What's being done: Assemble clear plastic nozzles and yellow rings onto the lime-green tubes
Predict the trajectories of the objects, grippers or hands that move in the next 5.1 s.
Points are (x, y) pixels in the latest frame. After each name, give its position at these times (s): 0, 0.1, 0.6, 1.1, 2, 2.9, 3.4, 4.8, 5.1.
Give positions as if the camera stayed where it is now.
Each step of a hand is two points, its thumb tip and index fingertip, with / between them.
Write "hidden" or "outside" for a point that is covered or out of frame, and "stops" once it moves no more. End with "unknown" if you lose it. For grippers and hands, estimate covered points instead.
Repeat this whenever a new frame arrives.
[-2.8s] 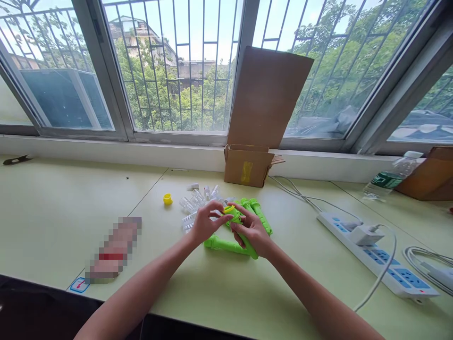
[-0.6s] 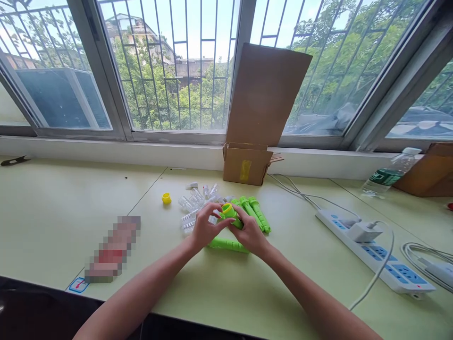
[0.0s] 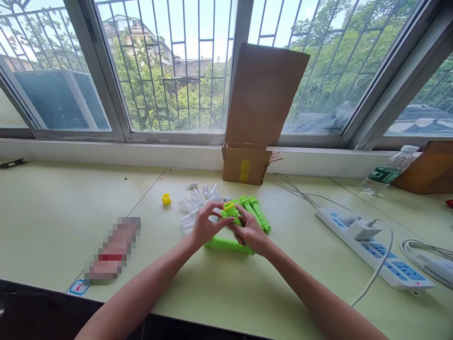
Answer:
right hand: (227, 222)/(225, 206) (227, 221)/(225, 205) (230, 225)/(226, 203) (228, 222)/(225, 202) (232, 224)/(228, 212) (233, 224)/(229, 215) (232, 226)/(229, 221) (233, 224)/(232, 225) (232, 225)/(236, 232)

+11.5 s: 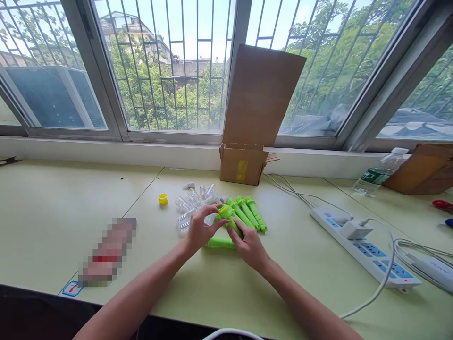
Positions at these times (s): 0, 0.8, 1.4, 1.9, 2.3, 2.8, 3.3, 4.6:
right hand: (228, 227)/(223, 224) (230, 226)/(235, 237) stops

